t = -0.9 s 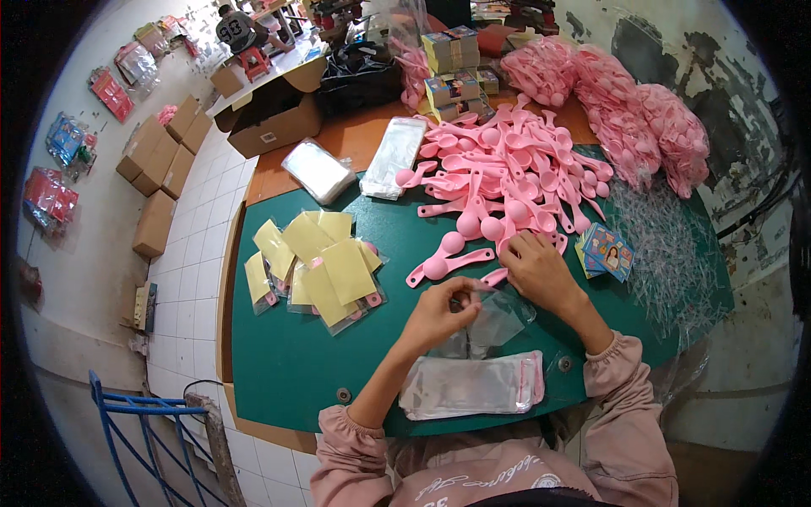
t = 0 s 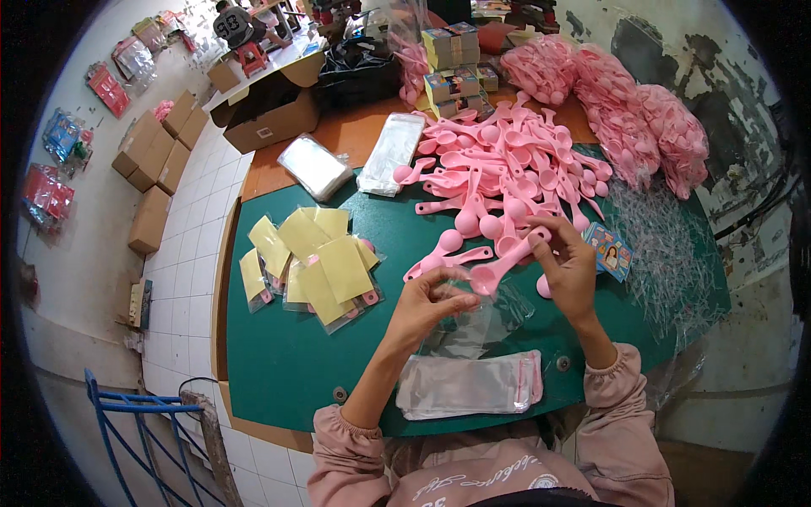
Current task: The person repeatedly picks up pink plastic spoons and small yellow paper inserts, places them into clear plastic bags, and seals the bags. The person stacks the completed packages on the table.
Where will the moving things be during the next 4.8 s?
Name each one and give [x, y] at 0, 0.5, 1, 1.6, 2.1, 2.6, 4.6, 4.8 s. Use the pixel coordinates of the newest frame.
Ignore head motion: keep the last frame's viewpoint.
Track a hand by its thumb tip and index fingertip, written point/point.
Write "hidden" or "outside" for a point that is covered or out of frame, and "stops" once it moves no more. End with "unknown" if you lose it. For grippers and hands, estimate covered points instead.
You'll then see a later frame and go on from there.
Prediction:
pink plastic measuring spoon: [508, 261] [504, 267] [509, 269] [491, 297] [453, 337] [449, 338] [487, 336] [493, 334]
clear plastic bag: [456, 327] [458, 329] [465, 328] [475, 314] [457, 329] [455, 330] [486, 325] [488, 325]
printed paper insert with yellow back: [610, 251] [610, 251] [610, 251] [610, 251] [620, 254] [627, 255] [482, 316] [485, 316]
left hand: [471, 299]/[468, 279] [476, 303]/[474, 278] [477, 305]/[477, 281] [477, 296]/[486, 291] [462, 285]/[485, 292] [465, 287]/[486, 287] [457, 344]/[456, 275] [450, 333]/[429, 276]
right hand: [525, 245]/[524, 222] [529, 247]/[525, 228] [537, 240]/[535, 222] [507, 261]/[510, 251] [598, 252]/[590, 242] [640, 253]/[646, 240] [518, 316]/[521, 307] [521, 319]/[522, 313]

